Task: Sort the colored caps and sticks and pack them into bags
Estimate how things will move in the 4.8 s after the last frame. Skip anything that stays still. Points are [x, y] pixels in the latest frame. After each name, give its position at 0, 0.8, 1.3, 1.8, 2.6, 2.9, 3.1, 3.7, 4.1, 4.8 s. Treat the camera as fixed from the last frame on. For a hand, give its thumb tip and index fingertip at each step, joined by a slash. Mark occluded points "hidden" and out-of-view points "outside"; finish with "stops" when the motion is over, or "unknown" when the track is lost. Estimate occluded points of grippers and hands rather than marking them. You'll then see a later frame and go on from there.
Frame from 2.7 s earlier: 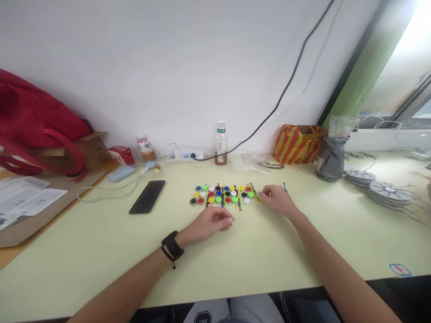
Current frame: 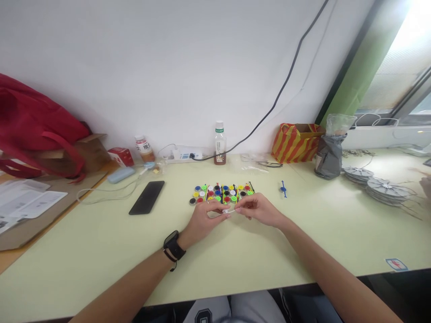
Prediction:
white cap: [226, 212] [232, 216] [227, 206] [230, 212] [228, 205] [228, 205] [227, 206] [230, 212] [232, 205] hidden
white stick: [230, 212] [234, 221] [228, 208] [230, 209] [229, 210] [230, 208] [230, 209] [229, 207] [233, 203] [267, 189]
left hand: [230, 216]/[231, 209] [233, 219]/[235, 215] [228, 210]/[227, 205] [231, 214]/[231, 209] [228, 209]/[227, 204] [228, 209]/[227, 204] [228, 209]/[227, 205] [230, 213]/[228, 208] [231, 213]/[230, 203] [230, 216]/[231, 218]
right hand: [236, 211]/[235, 213] [238, 206]/[234, 196] [239, 202]/[251, 222] [231, 214]/[232, 213] [238, 203]/[241, 211] [235, 209]/[230, 204] [236, 206]/[231, 195] [230, 215]/[232, 212] [236, 203]/[235, 204] [274, 191]/[274, 193]

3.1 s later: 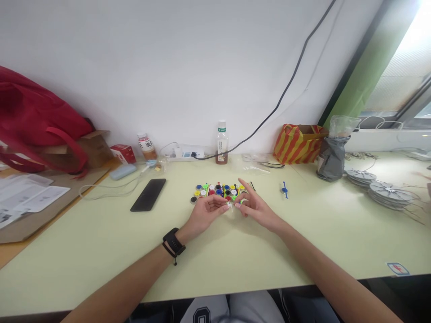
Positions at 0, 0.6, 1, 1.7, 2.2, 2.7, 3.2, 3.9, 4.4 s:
white cap: [229, 205] [231, 211] [234, 204] hidden hidden hidden hidden hidden [274, 192]
white stick: [232, 207] [231, 206] [235, 202] [269, 189] hidden hidden hidden hidden [274, 191]
green cap: [252, 193] [252, 193] [252, 193] [252, 193] [252, 193] [252, 193] [252, 193] [251, 199] [230, 222]
green stick: hidden hidden hidden hidden hidden hidden [259, 193] [259, 199] [237, 215]
left hand: [229, 208]/[228, 204] [231, 212]/[230, 207] [232, 212]/[231, 203] [231, 215]/[232, 217] [232, 215]/[233, 219] [232, 216]/[232, 218] [232, 216]/[232, 219] [233, 217]/[232, 218] [236, 229]/[233, 222]
right hand: [238, 205]/[232, 194] [231, 214]/[233, 211] [237, 202]/[237, 203] [276, 191]/[275, 193] [261, 196]/[259, 198] [263, 192]/[262, 194] [264, 195]/[262, 194] [262, 201]/[262, 204] [241, 221]/[240, 221]

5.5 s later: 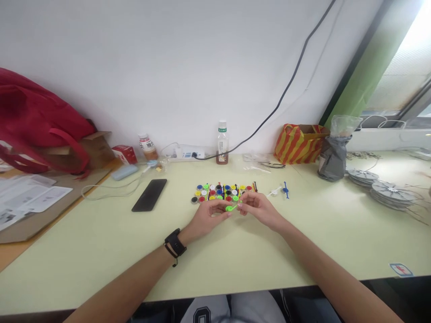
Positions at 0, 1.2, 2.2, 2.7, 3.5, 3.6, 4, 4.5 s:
left hand: [233, 215]/[234, 206] [229, 210]/[229, 204] [231, 212]/[230, 206] [231, 212]/[232, 216] stops
right hand: [237, 206]/[240, 206] [238, 205]/[234, 191] [234, 212]/[233, 211] [273, 203]/[276, 204] [259, 191]/[259, 192] [258, 190]/[258, 193] [260, 192]/[260, 195] [258, 195]/[253, 194]

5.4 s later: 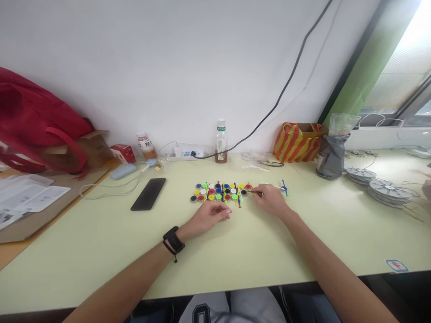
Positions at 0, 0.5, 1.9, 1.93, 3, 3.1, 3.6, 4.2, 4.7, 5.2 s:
black cap: [244, 192] [250, 199] [229, 209] [229, 209] [227, 207] [227, 207] [226, 209] [226, 212] [227, 215] [231, 211]
black stick: [253, 192] [258, 196] [235, 207] [234, 207] [223, 210] [224, 210] [226, 212] [226, 214] [231, 215] [234, 215]
left hand: [232, 212]/[232, 216] [232, 212]/[232, 217] [235, 222]/[235, 206] [235, 220]/[235, 207] [231, 213]/[232, 206] [231, 213]/[231, 205] [231, 216]/[230, 207] [232, 217]/[230, 211] [232, 221]/[230, 217] [231, 215]/[233, 207]
right hand: [258, 195]/[250, 195] [259, 196]/[262, 203] [236, 209]/[236, 208] [236, 209]/[235, 208] [235, 210]/[232, 210] [235, 212]/[231, 210] [236, 211]/[233, 211] [237, 213]/[235, 213] [235, 211]/[234, 209] [239, 200]/[236, 193]

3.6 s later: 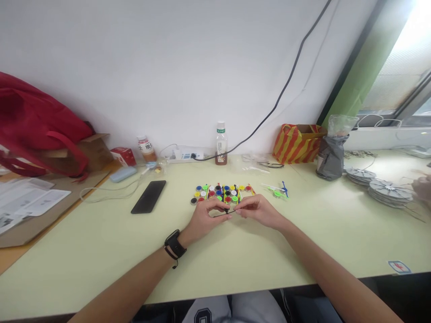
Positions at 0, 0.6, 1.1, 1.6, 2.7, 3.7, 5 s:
black cap: [226, 211] [226, 214] [228, 217] [232, 213] [231, 210] [230, 206] [281, 177]
black stick: [226, 214] [226, 215] [232, 216] [233, 218] [231, 208] [229, 206] [280, 169]
left hand: [232, 218]/[231, 209] [232, 219]/[230, 213] [233, 223]/[231, 219] [232, 217]/[233, 209] [230, 212]/[230, 207] [228, 209]/[228, 204] [232, 214]/[233, 212]
right hand: [237, 213]/[233, 213] [237, 215]/[236, 215] [236, 213]/[234, 211] [240, 202]/[236, 194] [234, 212]/[234, 211] [237, 207]/[234, 187] [277, 180]/[277, 181]

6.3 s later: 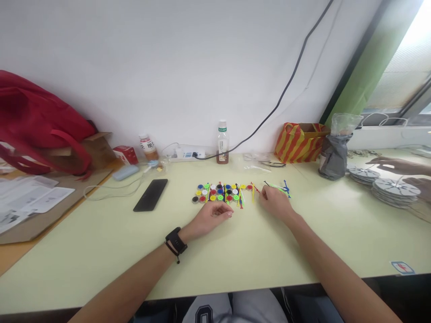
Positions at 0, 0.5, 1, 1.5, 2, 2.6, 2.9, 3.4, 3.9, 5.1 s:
red cap: [249, 188] [249, 188] [249, 188] [249, 188] [251, 198] [233, 224] [230, 219] [229, 215] [229, 213] [233, 211]
red stick: [258, 190] [261, 181] [258, 195] [256, 189] [258, 200] [245, 225] [245, 224] [248, 208] [230, 215] [233, 216]
left hand: [233, 214]/[233, 216] [233, 214]/[233, 217] [233, 215]/[234, 217] [234, 215]/[234, 217] [233, 215]/[234, 217] [237, 232]/[238, 227] [237, 226]/[234, 222] [235, 220]/[235, 216] [238, 223]/[240, 214] [234, 215]/[236, 208]
right hand: [264, 196]/[264, 199] [268, 189]/[267, 188] [264, 197]/[266, 198] [263, 196]/[263, 195] [265, 206]/[265, 208] [260, 228]/[251, 232] [253, 229]/[245, 230] [245, 198]/[243, 206] [236, 214]/[232, 211] [240, 204]/[236, 197]

